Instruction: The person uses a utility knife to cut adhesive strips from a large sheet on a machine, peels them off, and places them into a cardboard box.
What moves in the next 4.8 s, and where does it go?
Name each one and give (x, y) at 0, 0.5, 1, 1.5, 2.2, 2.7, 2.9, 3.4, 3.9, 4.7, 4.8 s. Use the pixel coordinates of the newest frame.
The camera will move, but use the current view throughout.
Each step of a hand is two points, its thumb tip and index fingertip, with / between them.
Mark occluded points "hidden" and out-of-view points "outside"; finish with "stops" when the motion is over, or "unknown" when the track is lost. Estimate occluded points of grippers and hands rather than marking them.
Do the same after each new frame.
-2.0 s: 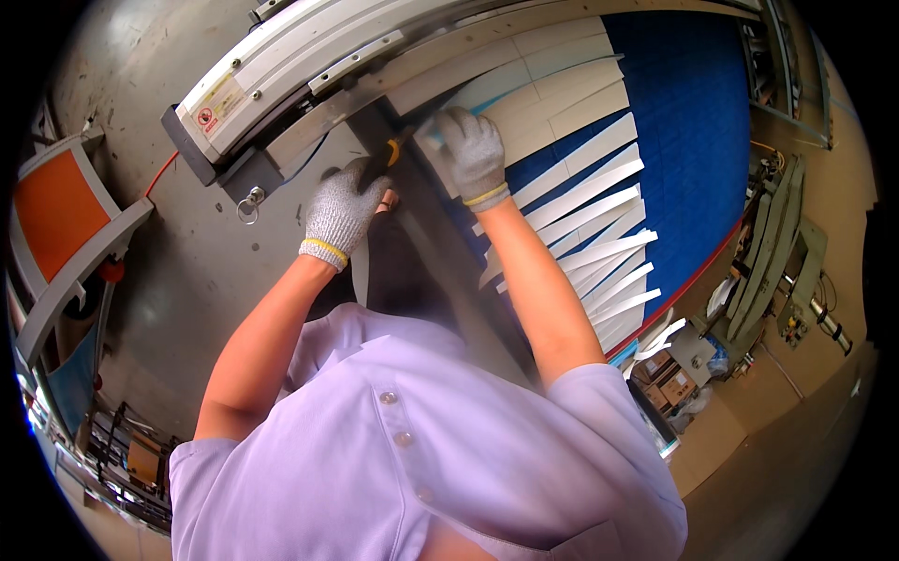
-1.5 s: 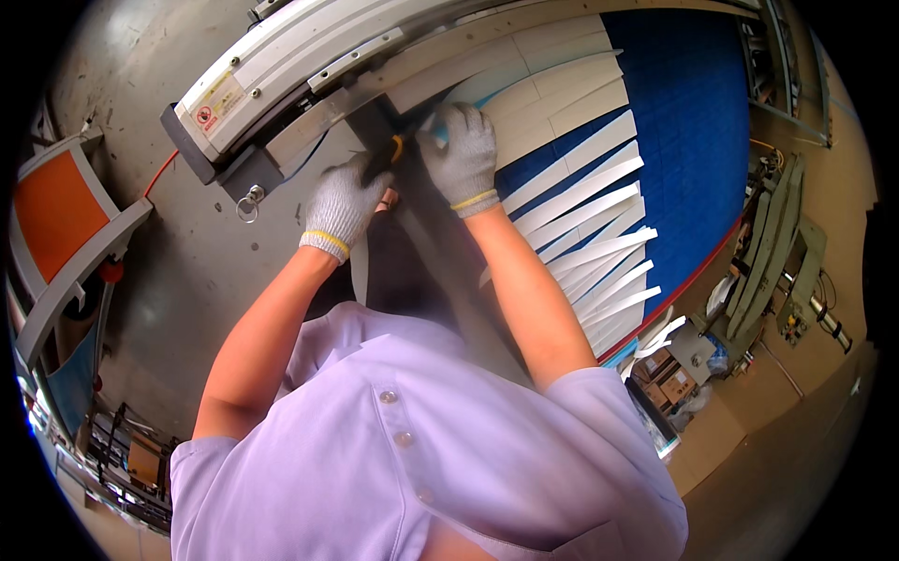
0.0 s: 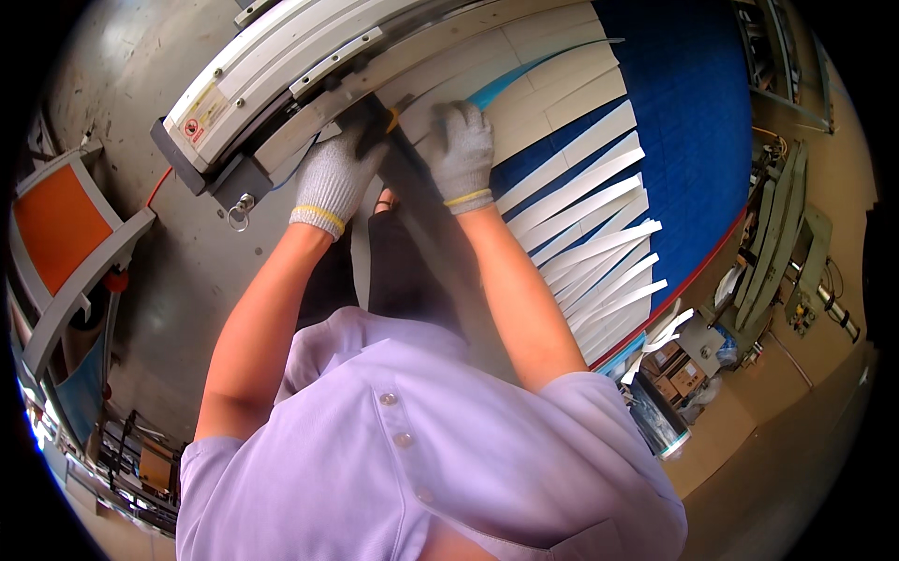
right hand: (436, 125)/(439, 109) (436, 125)/(438, 106) (420, 131)/(436, 94) (429, 128)/(445, 99) (423, 130)/(447, 98) (443, 124)/(445, 100) (443, 125)/(444, 100) (422, 126)/(446, 99) (426, 112)/(440, 96) (432, 96)/(446, 88) (434, 96)/(446, 87)

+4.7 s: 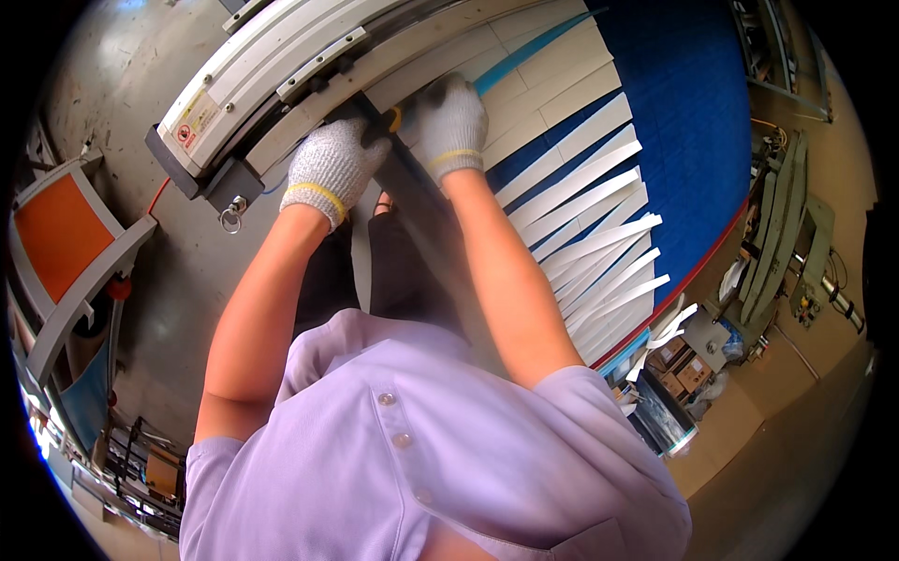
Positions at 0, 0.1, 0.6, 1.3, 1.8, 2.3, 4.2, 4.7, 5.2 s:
yellow and black utility knife: (381, 129) (380, 129) (380, 141) (372, 147) (546, 226) (573, 321) (457, 356) (466, 368) (482, 366)
bundle of blue adhesive strips: (508, 65) (510, 64) (513, 65) (564, 115) (524, 164) (560, 204) (593, 348) stops
left hand: (388, 142)/(360, 133) (386, 143)/(359, 134) (383, 157)/(360, 143) (375, 161)/(359, 151) (555, 213)/(567, 221) (582, 325)/(582, 317) (464, 355)/(463, 346) (474, 366)/(470, 360) (490, 365)/(486, 359)
right hand: (423, 94)/(437, 86) (426, 95)/(438, 85) (429, 101)/(433, 88) (558, 168)/(599, 139) (537, 272)/(534, 242) (513, 334)/(544, 331) (562, 377)/(573, 377) stops

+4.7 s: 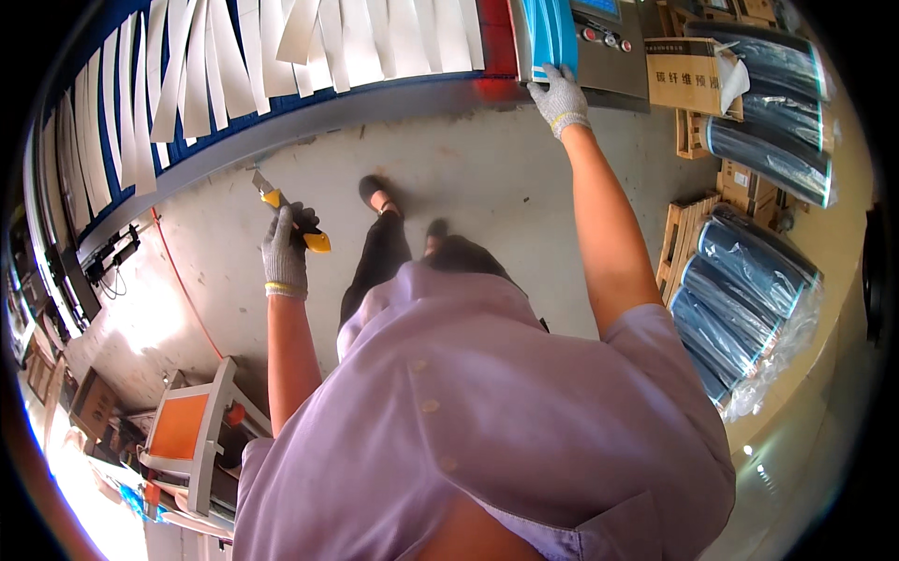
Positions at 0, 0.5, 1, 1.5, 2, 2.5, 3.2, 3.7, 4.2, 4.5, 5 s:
yellow and black utility knife: (292, 217) (267, 204) (268, 195) (349, 115) (442, 42) (453, 26) (451, 26) (450, 17) stops
bundle of blue adhesive strips: (553, 25) (553, 16) outside outside stops
blue adhesive strip with white backing: (472, 21) (472, 21) (472, 21) (472, 21) outside outside outside outside outside outside outside
left hand: (283, 209)/(298, 205) (261, 196)/(277, 190) (260, 188)/(278, 182) (350, 103)/(358, 110) (457, 39)/(449, 51) (463, 21)/(458, 35) stops
right hand: (530, 83)/(547, 64) (529, 83)/(546, 63) (529, 79)/(544, 59) (488, 30)/(474, 11) (504, 25)/(479, 11) (505, 14)/(483, 4) (494, 10)/outside (496, 10)/outside (499, 8)/outside outside outside

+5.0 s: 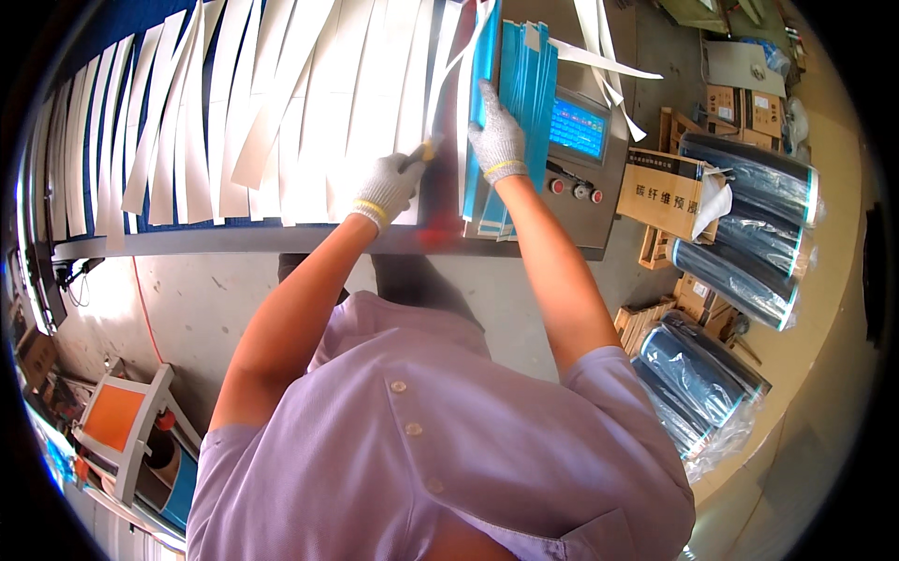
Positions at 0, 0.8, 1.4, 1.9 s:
yellow and black utility knife: (416, 160) (421, 150) (445, 138) (378, 135)
blue adhesive strip with white backing: (483, 98) (501, 103) (514, 108) (501, 120)
left hand: (422, 164)/(417, 175) (421, 142)/(428, 146) (451, 119)/(453, 127) (376, 121)/(390, 127)
right hand: (475, 123)/(480, 83) (495, 151)/(507, 113) (498, 169)/(517, 145) (441, 124)/(464, 102)

